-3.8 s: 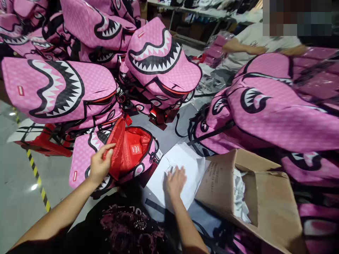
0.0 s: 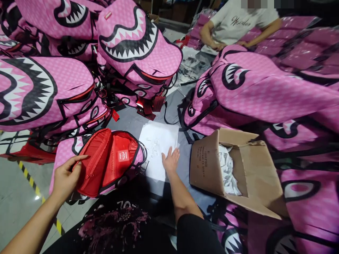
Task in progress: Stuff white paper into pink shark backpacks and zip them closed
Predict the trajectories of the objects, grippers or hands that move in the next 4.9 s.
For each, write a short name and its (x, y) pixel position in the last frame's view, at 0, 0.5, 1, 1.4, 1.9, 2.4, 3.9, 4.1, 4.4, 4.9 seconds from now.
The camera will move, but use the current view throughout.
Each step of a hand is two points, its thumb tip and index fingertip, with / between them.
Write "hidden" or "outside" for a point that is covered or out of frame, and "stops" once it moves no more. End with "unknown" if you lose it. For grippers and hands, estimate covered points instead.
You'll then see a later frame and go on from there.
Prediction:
pink shark backpack with red lining: (95, 164) (96, 164) (94, 166) (93, 167) (94, 165) (94, 165) (70, 167) (71, 165) (74, 161) (77, 157)
thin white paper sheet: (158, 150) (157, 148) (157, 148) (157, 148) (156, 148) (156, 147) (112, 158) (117, 155) (124, 152) (122, 147)
left hand: (81, 165)/(85, 159) (91, 160)/(93, 157) (90, 161)/(93, 158) (91, 162)/(95, 158) (92, 161)/(96, 157) (92, 161)/(97, 158) (74, 163)/(83, 151) (74, 162)/(83, 150) (76, 159)/(84, 150) (78, 157)/(86, 150)
right hand: (164, 155)/(172, 149) (173, 153)/(176, 154) (174, 153)/(175, 154) (170, 154)/(172, 155) (172, 155)/(170, 153) (170, 152)/(170, 149) (107, 152)/(108, 152) unknown

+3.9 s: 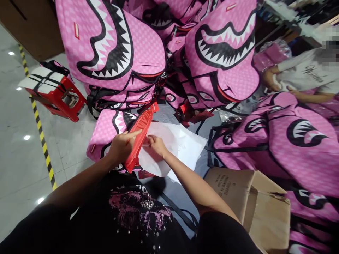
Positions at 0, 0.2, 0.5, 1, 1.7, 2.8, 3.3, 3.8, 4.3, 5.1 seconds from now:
pink shark backpack with red lining: (124, 140) (126, 138) (129, 135) (132, 133) (130, 134) (130, 133) (129, 134) (133, 138) stops
thin white paper sheet: (159, 148) (161, 148) (164, 147) (160, 142) (160, 140) (158, 146) (156, 145) (156, 145) (155, 146) (153, 146)
left hand: (131, 138)/(140, 131) (131, 137)/(139, 129) (133, 135)/(139, 130) (135, 134)/(141, 130) (134, 136)/(141, 132) (132, 139)/(141, 132) (132, 138)/(140, 135) (124, 143)/(135, 141) (152, 144)/(154, 142) (158, 150)/(158, 137)

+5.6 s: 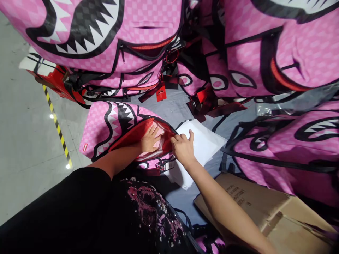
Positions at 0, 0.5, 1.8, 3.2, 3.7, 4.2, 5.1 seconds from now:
thin white paper sheet: (154, 141) (151, 142) (156, 143) (151, 151) (146, 157) hidden hidden
left hand: (160, 149)/(163, 135) (157, 146)/(161, 134) (155, 150)/(162, 134) (162, 143)/(164, 132) (183, 152)/(180, 141) (128, 166)/(128, 149) (137, 155)/(136, 156)
right hand: (175, 142)/(171, 142) (152, 154)/(155, 153) (158, 159)/(164, 158) (158, 160)/(162, 160) (163, 163)/(163, 154) (147, 175)/(144, 168) (136, 161)/(137, 159)

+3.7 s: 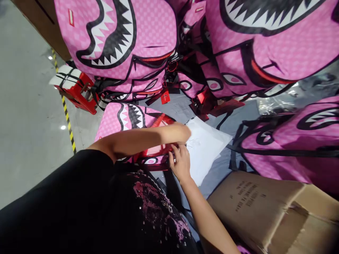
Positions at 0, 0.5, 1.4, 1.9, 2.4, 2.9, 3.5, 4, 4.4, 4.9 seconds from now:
pink shark backpack with red lining: (139, 133) (140, 136) (137, 133) (135, 132) (136, 130) (137, 132) (135, 133) (129, 137) (142, 181) (126, 169)
left hand: (188, 142)/(185, 134) (137, 160)/(137, 144) (145, 150)/(145, 151) (134, 152)/(142, 143) (132, 149)/(139, 140) unknown
right hand: (170, 153)/(170, 146) (156, 165)/(153, 160) (145, 154)/(146, 153) (149, 156)/(150, 158) (140, 162)/(142, 159) (131, 157)/(130, 157) (146, 168)/(145, 162) (166, 180)/(159, 168) (229, 142)/(229, 154) (168, 101)/(175, 116)

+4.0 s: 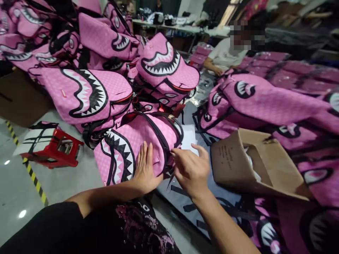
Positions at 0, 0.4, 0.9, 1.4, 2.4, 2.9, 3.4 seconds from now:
pink shark backpack with red lining: (139, 150) (166, 171) (152, 167) (123, 148) (118, 143) (114, 141) (114, 143)
left hand: (162, 173)/(149, 145) (150, 181)/(154, 157) (139, 157)/(135, 150) (99, 137)/(108, 138) (133, 109)/(130, 112) (121, 111)/(123, 119) unknown
right hand: (179, 158)/(171, 153) (191, 119)/(195, 124) (155, 113)/(161, 119) unknown

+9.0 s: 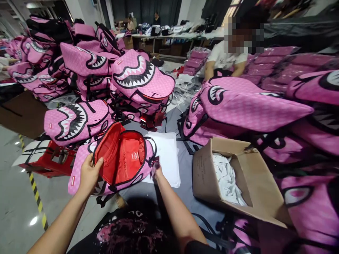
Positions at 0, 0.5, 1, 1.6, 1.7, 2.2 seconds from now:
pink shark backpack with red lining: (112, 164) (105, 164) (116, 158) (121, 165) (121, 165) (115, 166)
small white packet: hidden hidden (230, 177) (233, 161) (234, 157) hidden
left hand: (102, 157)/(100, 153) (130, 160)/(137, 152) (115, 153)/(114, 146) (112, 160)/(116, 148) (114, 156)/(118, 148) (92, 161)/(93, 156)

